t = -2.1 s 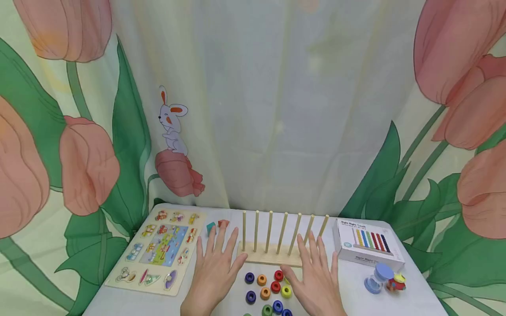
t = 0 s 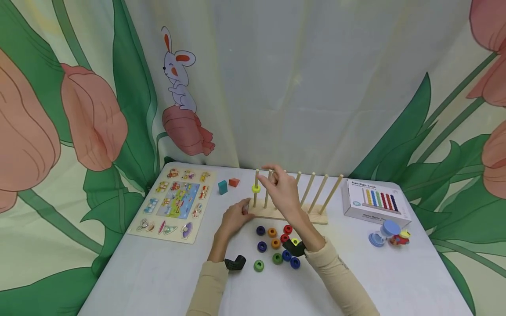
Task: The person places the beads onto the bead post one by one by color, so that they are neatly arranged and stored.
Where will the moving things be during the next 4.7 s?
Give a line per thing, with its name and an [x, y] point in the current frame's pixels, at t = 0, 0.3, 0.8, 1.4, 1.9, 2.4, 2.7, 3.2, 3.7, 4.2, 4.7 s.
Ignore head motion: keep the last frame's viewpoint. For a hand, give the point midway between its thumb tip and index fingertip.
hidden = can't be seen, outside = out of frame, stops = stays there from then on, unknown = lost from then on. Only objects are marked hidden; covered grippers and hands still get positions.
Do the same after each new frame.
yellow bead: [295, 241] [295, 241] [295, 241] [278, 201] [257, 169] [254, 201] stops
red bead: [288, 229] [288, 229] [288, 229] [288, 229] [288, 229] [288, 229] [288, 228] [276, 193] [271, 168] [265, 206] [265, 206]
right hand: [263, 175] [286, 213] [295, 242] [280, 204] [257, 169] [279, 216] [290, 228] [278, 195] [273, 169] [281, 218] [286, 238]

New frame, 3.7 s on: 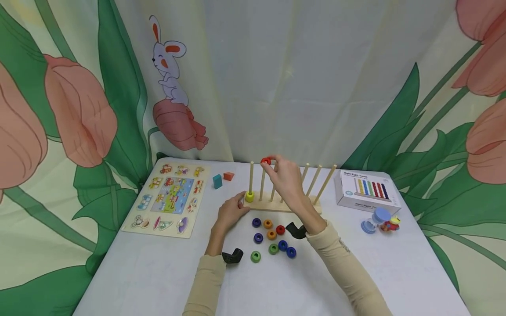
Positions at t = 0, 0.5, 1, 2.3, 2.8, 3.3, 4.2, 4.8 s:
red bead: [266, 162] [260, 199] stops
red bead: [281, 230] [281, 230] [280, 228] [264, 161] [261, 195] stops
blue bead: [283, 246] [283, 246] [283, 246] [283, 246] [283, 246] [282, 245] [279, 178] [279, 162]
right hand: [267, 161] [277, 210] [281, 230] [267, 162] [272, 190] [282, 239] [280, 180] [281, 162]

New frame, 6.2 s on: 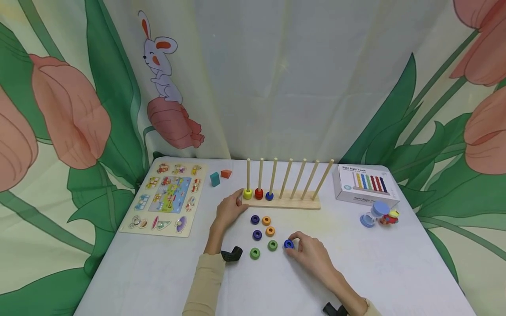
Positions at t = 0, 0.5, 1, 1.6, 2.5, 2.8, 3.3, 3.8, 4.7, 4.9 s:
blue bead: [289, 245] [278, 191] [277, 157] [270, 192] stops
green bead: [273, 245] [273, 245] [273, 245] [273, 245] [273, 229] [281, 188] [291, 158] [281, 196] stops
green bead: [255, 253] [255, 253] [255, 253] [255, 253] [255, 253] [255, 253] [255, 253] [255, 253] [254, 251] [258, 234]
right hand: [290, 246] [281, 193] [279, 158] [276, 196] [273, 231] [281, 191] [292, 157] [290, 178] [256, 253] [259, 237]

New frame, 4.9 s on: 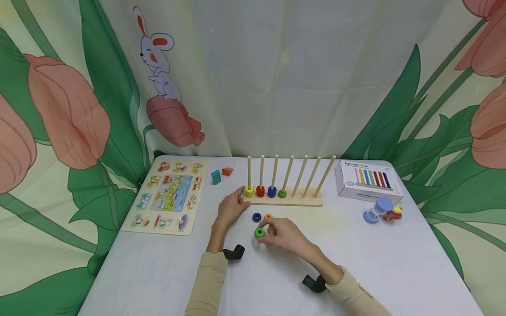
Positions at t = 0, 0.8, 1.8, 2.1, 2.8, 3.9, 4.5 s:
green bead: [259, 233] [293, 153] [283, 190] stops
orange bead: [268, 216] [268, 216] [268, 216] [268, 216] [303, 161] [293, 194] [293, 194]
right hand: [261, 236] [296, 154] [271, 213] [271, 218] [306, 163] [308, 168] [273, 230]

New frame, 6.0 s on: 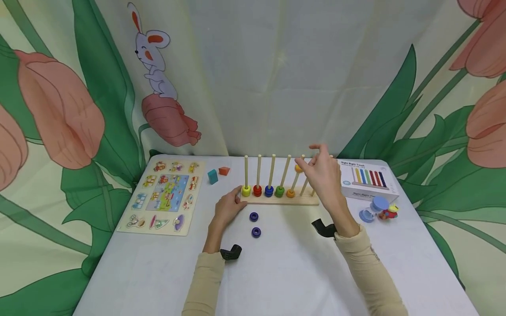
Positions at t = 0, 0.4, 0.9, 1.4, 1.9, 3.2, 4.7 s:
purple bead: [256, 232] [256, 232] [257, 231] [274, 207] [316, 155] [301, 192] [301, 192]
purple bead: [254, 216] [254, 216] [254, 216] [254, 216] [254, 216] [254, 216] [312, 154]
right hand: [306, 154] [280, 194] [257, 233] [275, 209] [317, 157] [260, 215] [312, 158]

